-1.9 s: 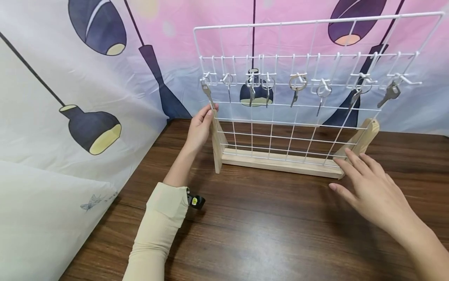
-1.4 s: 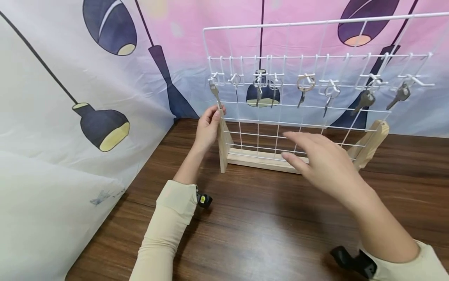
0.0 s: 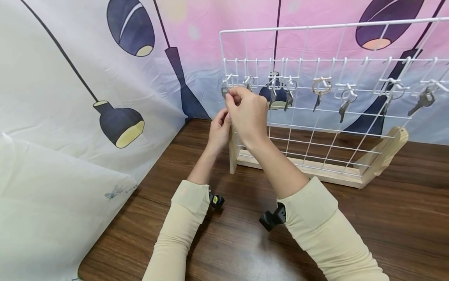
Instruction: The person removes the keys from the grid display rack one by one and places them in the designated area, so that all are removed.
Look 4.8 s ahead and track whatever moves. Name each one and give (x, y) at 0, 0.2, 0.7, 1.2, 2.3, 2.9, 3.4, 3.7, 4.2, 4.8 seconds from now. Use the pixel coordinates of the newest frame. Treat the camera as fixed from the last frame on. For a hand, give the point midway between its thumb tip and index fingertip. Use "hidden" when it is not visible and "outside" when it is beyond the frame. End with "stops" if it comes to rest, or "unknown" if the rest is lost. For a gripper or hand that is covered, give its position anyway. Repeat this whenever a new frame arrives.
small dull silver key: (225, 92) (225, 93) (226, 85) (232, 102) (247, 173) (246, 186) stops
right hand: (221, 93) (222, 92) (222, 82) (232, 99) (246, 170) (245, 184) (243, 184) (242, 185) (242, 180) (245, 105)

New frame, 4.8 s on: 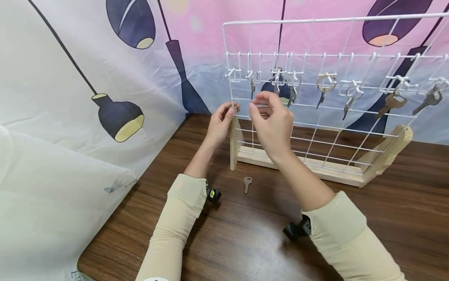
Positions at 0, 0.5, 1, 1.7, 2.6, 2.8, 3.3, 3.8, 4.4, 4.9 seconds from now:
shiny silver key with small ring: (253, 87) (252, 85) (249, 90) (253, 89) (256, 106) (260, 118) (266, 149) (258, 176) (259, 185) (257, 185)
right hand: (247, 101) (249, 87) (246, 92) (250, 88) (255, 106) (259, 118) (263, 149) (256, 175) (256, 185) (255, 185)

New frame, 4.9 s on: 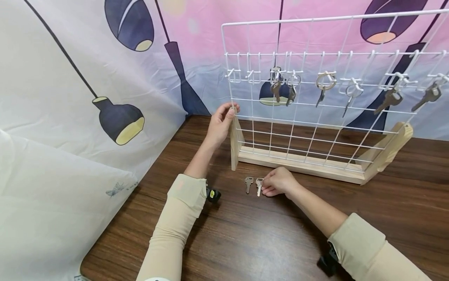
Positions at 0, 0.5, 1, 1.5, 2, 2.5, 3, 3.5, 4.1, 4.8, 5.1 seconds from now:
square-headed silver key with small ring: (276, 90) (276, 90) (276, 90) (276, 90) (276, 90) (280, 89) (278, 94) (282, 86) (300, 96) (287, 140) (279, 156)
right hand: (257, 185) (256, 185) (262, 174) (273, 122) (269, 92) (276, 93) (275, 98) (282, 90) (298, 99) (283, 141) (276, 158)

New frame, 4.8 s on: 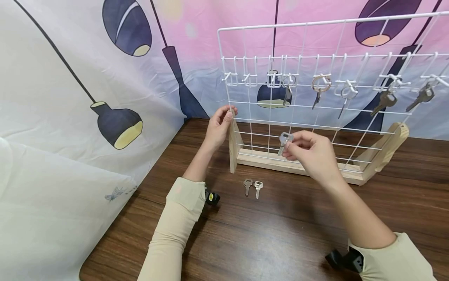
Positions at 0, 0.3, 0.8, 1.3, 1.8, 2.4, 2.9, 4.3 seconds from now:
square-headed silver key with small ring: (284, 142) (277, 158) (275, 177) (269, 188) stops
silver key with thin ring: (288, 94) (288, 94) (288, 94) (288, 94) (288, 94) (288, 94) (288, 94) (295, 101)
right hand: (281, 143) (274, 160) (272, 179) (266, 189) (266, 189) (270, 180) (284, 122) (288, 101)

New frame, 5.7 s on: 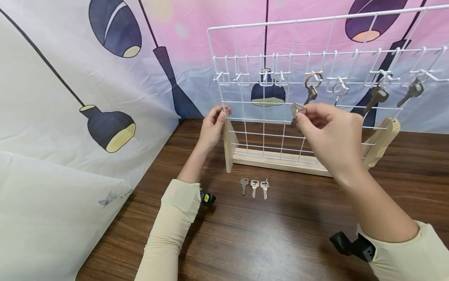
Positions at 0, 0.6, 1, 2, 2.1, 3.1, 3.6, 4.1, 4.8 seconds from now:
silver key with thin ring: (295, 113) (288, 152) (283, 171) (278, 187) stops
silver key with large brass ring: (311, 91) (311, 91) (311, 91) (311, 91) (311, 91) (311, 91) (311, 91) (312, 91) (320, 100)
right hand: (295, 113) (285, 150) (279, 171) (275, 188) (275, 188) (280, 175) (303, 108) (305, 95) (315, 105)

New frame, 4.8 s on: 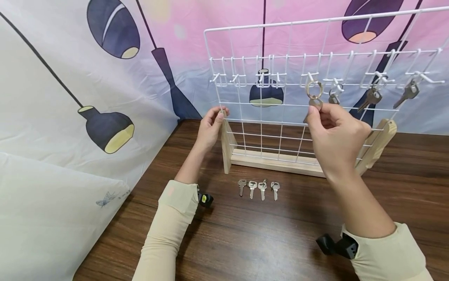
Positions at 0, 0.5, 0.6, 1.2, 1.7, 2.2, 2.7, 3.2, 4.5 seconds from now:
silver key with large brass ring: (314, 101) (326, 95) (330, 89) (331, 100) (321, 140) (309, 168) (293, 184) (290, 192) (287, 190)
right hand: (310, 106) (322, 94) (324, 90) (325, 103) (316, 142) (302, 170) (288, 184) (284, 195) (289, 183)

